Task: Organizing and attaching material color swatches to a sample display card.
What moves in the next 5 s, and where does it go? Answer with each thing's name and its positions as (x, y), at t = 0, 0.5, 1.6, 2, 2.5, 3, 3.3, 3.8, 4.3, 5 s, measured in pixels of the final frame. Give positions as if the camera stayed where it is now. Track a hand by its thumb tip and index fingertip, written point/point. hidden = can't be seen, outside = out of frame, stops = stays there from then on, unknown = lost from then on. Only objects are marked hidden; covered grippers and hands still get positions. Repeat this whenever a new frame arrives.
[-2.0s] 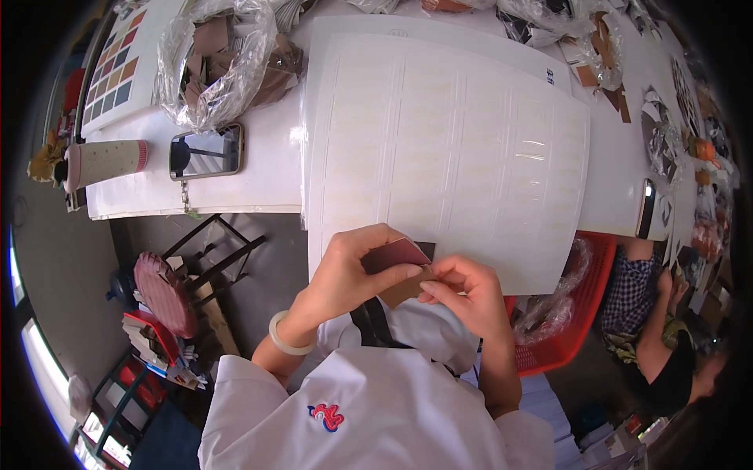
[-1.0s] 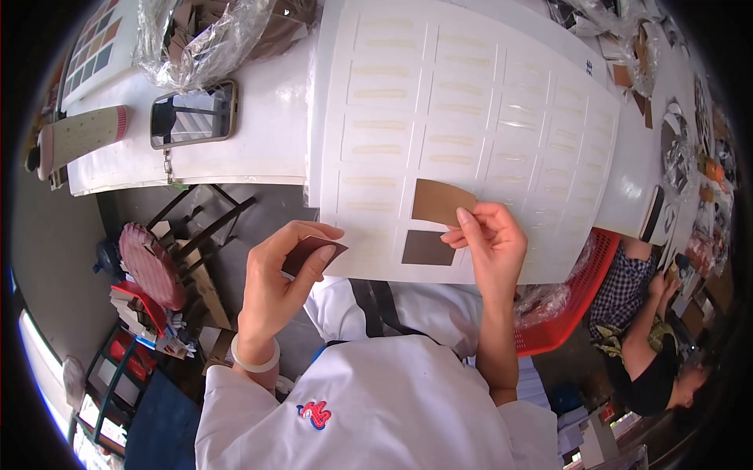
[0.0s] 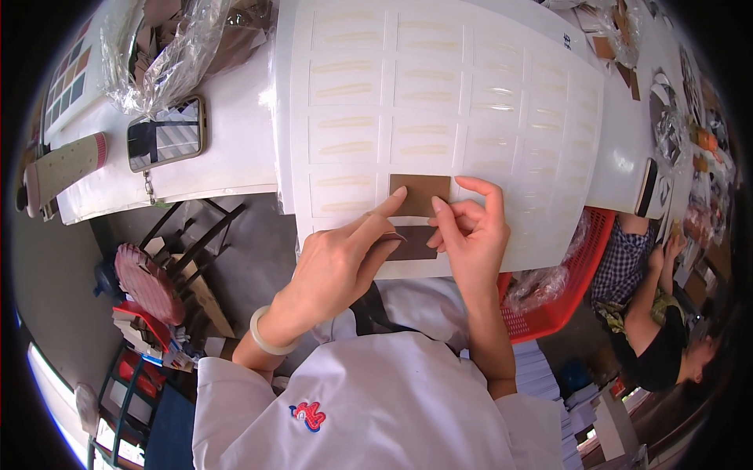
maroon swatch: (389, 240) (389, 238) (426, 141) (422, 145) (425, 139) (422, 146) stops
mustard tan swatch: hidden hidden hidden hidden hidden hidden (612, 26) (632, 75) (431, 120) (432, 108)
black swatch: hidden hidden hidden hidden hidden hidden hidden outside (245, 106) (373, 168)
left hand: (391, 245)/(389, 233) (404, 239)/(402, 196) (399, 201)/(409, 151) (396, 201)/(408, 154) (403, 194)/(412, 148) outside outside unknown
right hand: (439, 202)/(458, 184) (413, 228)/(419, 221) (448, 151)/(458, 144) (445, 156)/(465, 137) (455, 151)/(474, 138) (618, 38)/(626, 34) (620, 39)/(622, 38) (633, 103)/(641, 93) (455, 109)/(461, 106) (453, 97)/(456, 99)

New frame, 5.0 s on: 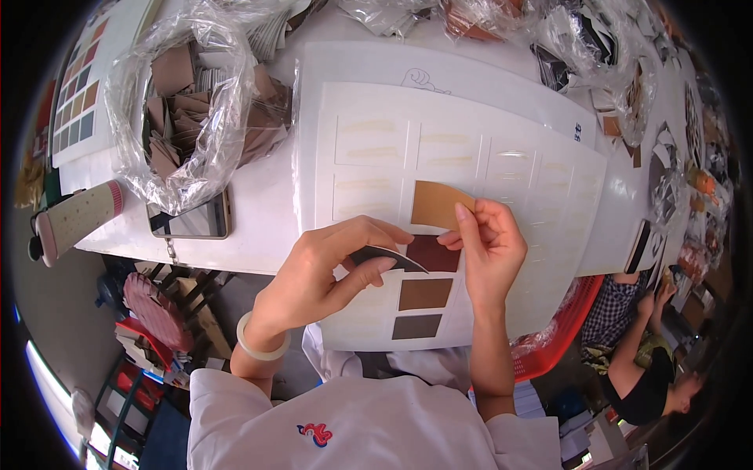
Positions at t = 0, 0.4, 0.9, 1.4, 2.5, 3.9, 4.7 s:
black swatch: (386, 258) (418, 245) (419, 245) (393, 188) (375, 143) stops
left hand: (383, 262)/(388, 255) (407, 255)/(416, 217) (408, 253)/(423, 208) (354, 208)/(341, 161) (356, 193)/(352, 156) outside outside
right hand: (463, 206)/(466, 206) (463, 211)/(477, 195) (464, 210)/(481, 192) (423, 195)/(429, 193) (403, 155)/(426, 138) outside outside

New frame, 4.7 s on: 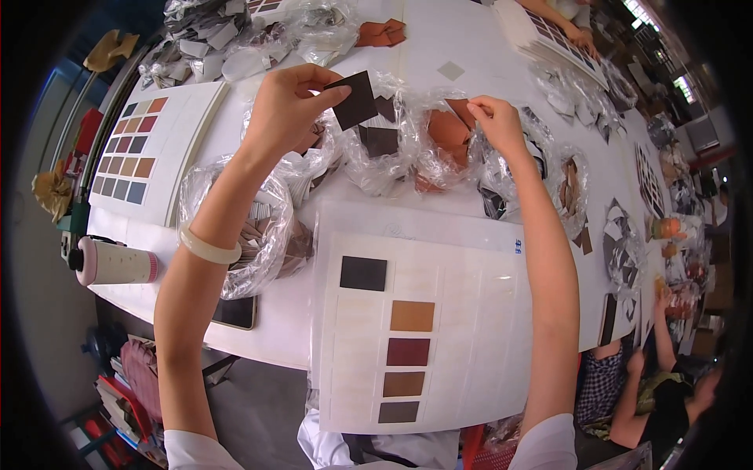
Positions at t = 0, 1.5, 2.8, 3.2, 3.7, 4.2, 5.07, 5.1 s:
burnt orange swatch: (462, 112) (356, 309) stops
dark purple-brown swatch: (352, 100) (328, 342) (350, 373) (364, 348) (360, 347) stops
left hand: (344, 94)/(333, 86) (337, 337)/(336, 332) (359, 379)/(352, 342) (316, 364)/(307, 344) (344, 382)/(341, 351) (346, 384)/(345, 353) (215, 210)/(224, 197) (215, 209)/(224, 197)
right hand: (472, 104)/(475, 103) (373, 305)/(379, 305) (370, 371)/(375, 365) (382, 345)/(388, 344) (379, 345)/(385, 345) (379, 346)/(396, 330) (308, 130)/(307, 117) (308, 131)/(308, 119)

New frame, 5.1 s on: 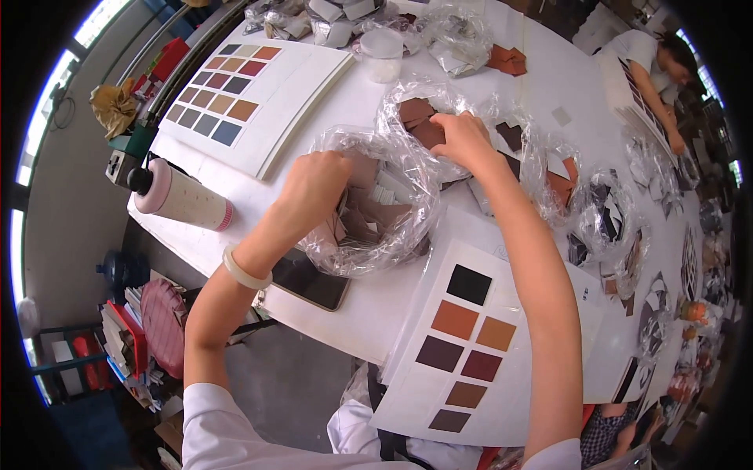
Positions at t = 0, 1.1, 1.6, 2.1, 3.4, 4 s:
reddish-brown swatch: (429, 134) (433, 394) (423, 384) (423, 385) (426, 377) (426, 377)
taupe swatch: (360, 169) (343, 388) (376, 418) (399, 410) (411, 418) (408, 412)
left hand: (329, 183)/(341, 174) (327, 369)/(324, 373) (371, 408)/(362, 412) (392, 404)/(383, 406) (374, 406)/(375, 402) (380, 417)/(386, 412)
right hand: (438, 138)/(439, 127) (450, 388)/(449, 385) (437, 379)/(439, 378) (435, 378)/(438, 378) (427, 417)/(431, 416) (424, 410)/(427, 409)

